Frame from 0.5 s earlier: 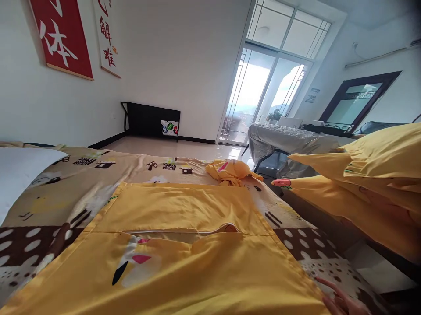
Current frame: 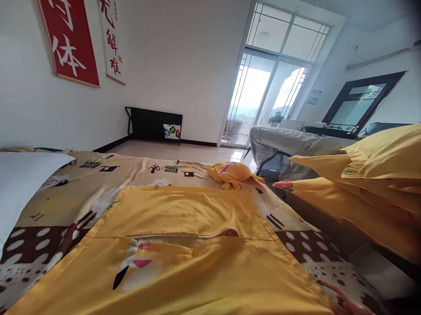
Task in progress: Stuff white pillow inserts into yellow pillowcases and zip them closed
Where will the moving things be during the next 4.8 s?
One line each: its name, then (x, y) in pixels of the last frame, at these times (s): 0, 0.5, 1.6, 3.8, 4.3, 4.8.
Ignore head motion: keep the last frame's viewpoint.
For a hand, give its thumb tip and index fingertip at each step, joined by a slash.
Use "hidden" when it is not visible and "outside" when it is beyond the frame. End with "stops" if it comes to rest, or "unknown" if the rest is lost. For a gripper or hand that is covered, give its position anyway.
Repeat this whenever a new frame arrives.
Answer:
yellow zippered pillowcase: (181, 249) (181, 249) (185, 255) hidden hidden (177, 271)

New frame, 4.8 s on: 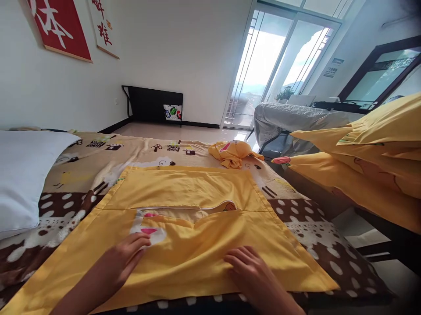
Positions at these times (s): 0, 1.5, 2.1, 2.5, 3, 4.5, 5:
left hand: (153, 246)/(161, 240) (190, 217)/(184, 223) (198, 237)/(203, 228) (200, 252)/(206, 229) (201, 289)/(214, 254) unknown
right hand: (231, 265)/(227, 271) (205, 280)/(200, 277) (219, 269)/(214, 269) (221, 268)/(220, 278) (225, 249)/(220, 244) (221, 186)/(222, 179) (248, 173)/(251, 170)

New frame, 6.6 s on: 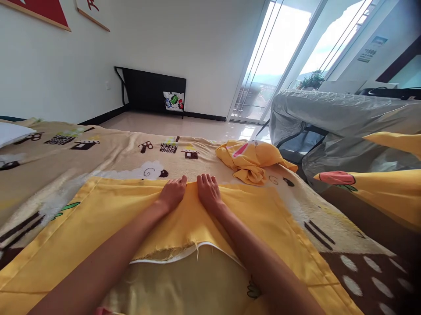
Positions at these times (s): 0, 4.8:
yellow zippered pillowcase: (181, 262) outside
right hand: (200, 183)/(197, 184) outside/(256, 281)

